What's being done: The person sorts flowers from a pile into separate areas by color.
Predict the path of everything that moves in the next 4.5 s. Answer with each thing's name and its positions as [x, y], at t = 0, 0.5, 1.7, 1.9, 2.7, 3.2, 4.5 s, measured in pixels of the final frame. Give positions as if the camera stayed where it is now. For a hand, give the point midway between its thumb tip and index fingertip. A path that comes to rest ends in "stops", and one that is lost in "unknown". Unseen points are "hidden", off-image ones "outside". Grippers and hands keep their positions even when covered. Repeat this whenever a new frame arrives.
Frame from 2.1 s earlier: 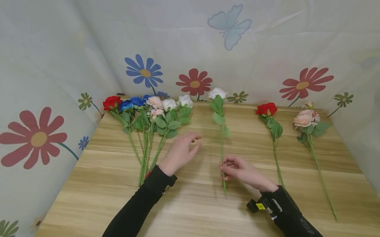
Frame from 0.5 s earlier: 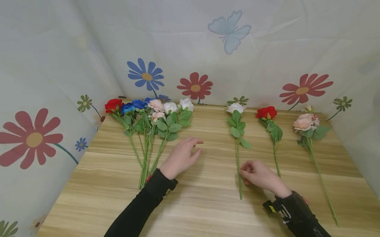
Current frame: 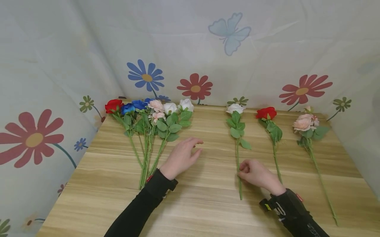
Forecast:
white rose: [170, 134] [170, 134] [170, 134] [170, 134] [170, 134] [173, 135] [178, 136]
left hand: [205, 145] [206, 145] [165, 153] [161, 156] [158, 168] [161, 167] [176, 170]
right hand: [240, 171] [237, 170] [202, 146] [195, 149] [192, 153] [193, 154] [202, 152]

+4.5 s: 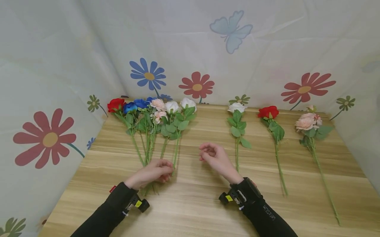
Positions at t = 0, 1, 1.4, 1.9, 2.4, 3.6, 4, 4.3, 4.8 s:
white rose: [179, 134] [198, 130] [202, 123] [216, 124] [224, 126] [234, 138] [231, 140] stops
left hand: [177, 169] [191, 172] [199, 171] [209, 173] [212, 160] [210, 149] stops
right hand: [203, 150] [206, 150] [207, 142] [211, 140] [219, 141] [238, 154] stops

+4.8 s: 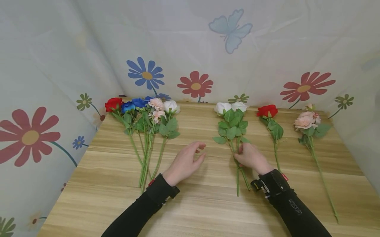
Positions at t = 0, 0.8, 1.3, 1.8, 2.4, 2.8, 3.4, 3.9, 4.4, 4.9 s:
left hand: [208, 149] [203, 149] [188, 147] [169, 146] [152, 153] [152, 159] [151, 162] [151, 160] [152, 162] [154, 162]
right hand: [238, 154] [239, 150] [228, 144] [208, 141] [190, 142] [185, 145] stops

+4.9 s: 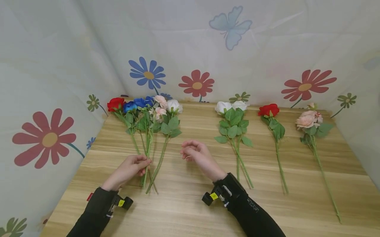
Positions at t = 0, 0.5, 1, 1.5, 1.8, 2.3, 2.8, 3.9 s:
pink flower sprig: [152, 131] [147, 126] [165, 122] [186, 118] [196, 118] [204, 120] [207, 123] [240, 132]
left hand: [155, 162] [156, 158] [170, 157] [190, 156] [198, 157] [206, 158] [208, 157] [207, 146]
right hand: [186, 147] [188, 146] [197, 146] [207, 139] [205, 137] [204, 138] [207, 139] [241, 144]

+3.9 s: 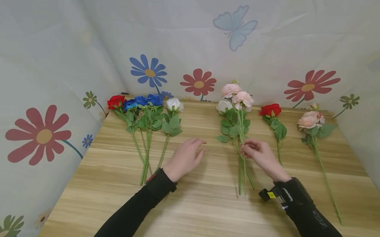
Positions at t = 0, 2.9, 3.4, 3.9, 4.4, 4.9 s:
pink flower sprig: [242, 132] [316, 146] [316, 145] [318, 146] stops
left hand: [208, 146] [205, 150] [205, 150] [204, 150] [202, 148] [190, 144]
right hand: [243, 144] [315, 161] [315, 160] unknown

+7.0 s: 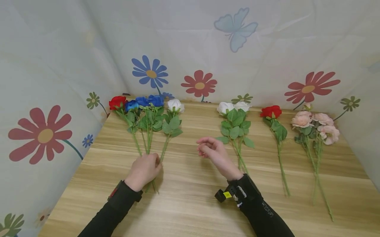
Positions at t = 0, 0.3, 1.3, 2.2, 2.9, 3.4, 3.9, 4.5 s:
white rose: [167, 138] [168, 137] [174, 137] [185, 124] [200, 122] [208, 124] [210, 126] [216, 127]
left hand: [164, 163] [167, 162] [178, 165] [188, 160] [203, 159] [210, 161] [212, 163] [210, 157]
right hand: [201, 143] [202, 143] [205, 142] [210, 138] [210, 135] [209, 136] [210, 138] [216, 138]

